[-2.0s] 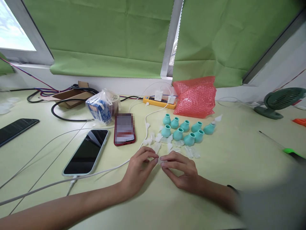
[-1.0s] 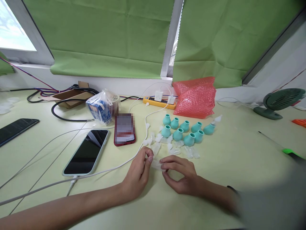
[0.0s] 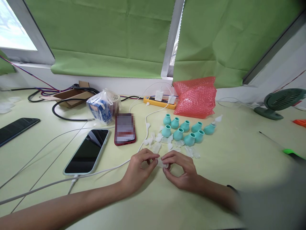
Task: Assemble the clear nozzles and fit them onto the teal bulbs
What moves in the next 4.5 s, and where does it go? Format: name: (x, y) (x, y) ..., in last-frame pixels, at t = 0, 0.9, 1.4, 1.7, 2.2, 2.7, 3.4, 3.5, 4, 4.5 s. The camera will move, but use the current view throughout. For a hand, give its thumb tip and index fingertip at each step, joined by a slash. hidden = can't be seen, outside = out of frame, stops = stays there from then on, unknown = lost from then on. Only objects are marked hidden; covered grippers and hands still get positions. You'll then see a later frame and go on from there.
left hand: (157, 160)/(161, 158) (159, 162)/(162, 160) (159, 165)/(163, 162) (160, 170)/(162, 157) (159, 171)/(162, 163) (157, 171)/(159, 167) (165, 171)/(165, 161) (165, 171)/(165, 163) (165, 173)/(165, 160) (166, 174)/(166, 162)

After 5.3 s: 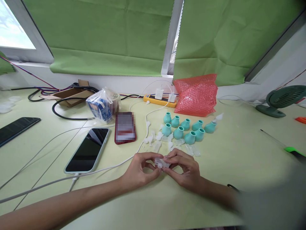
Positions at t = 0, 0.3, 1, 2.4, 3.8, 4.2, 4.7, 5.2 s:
clear nozzle tube: (162, 164) (162, 163) (160, 161) (155, 159) (164, 173) (167, 181) (160, 161) (162, 159)
teal bulb: (178, 133) (178, 133) (178, 133) (178, 161) (175, 169) (177, 173) (171, 173) (149, 166)
left hand: (162, 170)/(166, 159) (161, 168)/(165, 159) (161, 164)/(162, 158) (158, 162)/(159, 156) (162, 178)/(169, 169) (164, 184)/(173, 172) (161, 169)/(162, 165) (160, 166)/(158, 160)
right hand: (165, 169)/(163, 164) (165, 169)/(163, 164) (171, 165)/(168, 152) (173, 167)/(174, 158) (171, 181)/(169, 170) (172, 192)/(170, 175) (166, 182)/(165, 165) (169, 150)/(167, 143)

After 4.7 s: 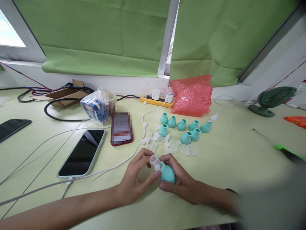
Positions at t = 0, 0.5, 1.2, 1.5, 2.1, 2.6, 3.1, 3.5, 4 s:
clear nozzle tube: (156, 163) (158, 161) (156, 159) (157, 163) (159, 167) (158, 168) (171, 151) (208, 105) (194, 114)
teal bulb: (167, 174) (145, 168) (144, 165) (144, 167) (146, 172) (146, 173) (159, 159) (202, 111) (189, 119)
white nozzle tip: (167, 145) (166, 147) (164, 151) (166, 159) (166, 164) (164, 165) (177, 146) (212, 101) (196, 111)
left hand: (157, 170)/(158, 167) (156, 168)/(154, 162) (157, 166)/(156, 158) (157, 168)/(158, 161) (158, 171)/(162, 167) (158, 171)/(162, 169) (160, 172)/(158, 152) (154, 166)/(159, 165) (152, 167)/(158, 167)
right hand: (162, 184)/(161, 166) (166, 150)/(164, 144) (168, 157)/(163, 148) (170, 162)/(163, 157) (170, 168)/(163, 164) (167, 170)/(163, 168) (181, 139)/(178, 142) (214, 93)/(214, 97) (198, 106)/(199, 107)

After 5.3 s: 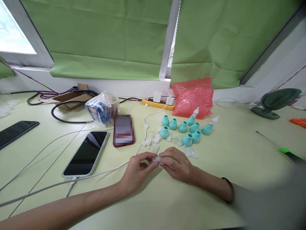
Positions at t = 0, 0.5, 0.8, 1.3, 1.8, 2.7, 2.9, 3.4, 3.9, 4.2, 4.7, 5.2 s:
right hand: (163, 163)/(159, 162) (162, 162)/(157, 146) (164, 152)/(159, 147) (164, 159)/(158, 156) (163, 162)/(156, 158) (162, 162)/(160, 160) (162, 161)/(159, 161) (163, 161)/(159, 160) (163, 162)/(159, 162) (164, 162)/(160, 159) (164, 166)/(157, 160) (164, 165)/(156, 159)

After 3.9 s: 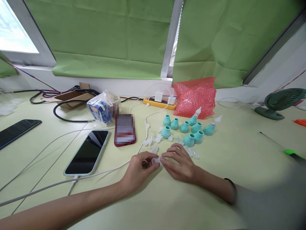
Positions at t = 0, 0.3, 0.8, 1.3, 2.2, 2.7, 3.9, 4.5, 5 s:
clear nozzle tube: (156, 161) (158, 160) (157, 161) (158, 160) (162, 164) (162, 164) (169, 123) (168, 125) (168, 126)
left hand: (159, 163)/(159, 160) (160, 163)/(160, 159) (160, 162)/(160, 160) (159, 162)/(160, 159) (161, 168)/(160, 165) (160, 168)/(161, 165) (153, 165)/(161, 163) (155, 167)/(163, 164) (155, 168)/(163, 165)
right hand: (165, 162)/(161, 162) (165, 162)/(161, 159) (165, 166)/(159, 160) (166, 165)/(158, 159) (163, 169)/(160, 162) (162, 170)/(160, 162) (168, 126)/(167, 121) (167, 128)/(166, 125) (166, 131)/(167, 125)

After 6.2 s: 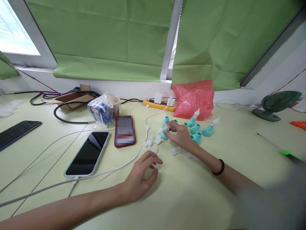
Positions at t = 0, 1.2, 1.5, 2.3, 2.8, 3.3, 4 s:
clear nozzle tube: (167, 128) (166, 162) (166, 165) (166, 166) (166, 166) (165, 165) (161, 161)
teal bulb: (164, 134) (150, 168) (150, 169) (151, 172) (150, 171) (149, 169) (146, 166)
white nozzle tip: (170, 141) (170, 141) (170, 141) (170, 141) (170, 141) (170, 140) (170, 158)
left hand: (155, 170)/(164, 166) (161, 171)/(159, 168) (162, 172)/(159, 166) (162, 176)/(160, 167) (161, 175)/(161, 166) (160, 172)/(160, 163) (159, 168)/(159, 161)
right hand: (165, 132)/(165, 126) (157, 145)/(154, 157) (154, 148)/(154, 162) (154, 148)/(154, 163) (157, 144)/(154, 159) (171, 140)/(170, 140) (174, 162)/(170, 157)

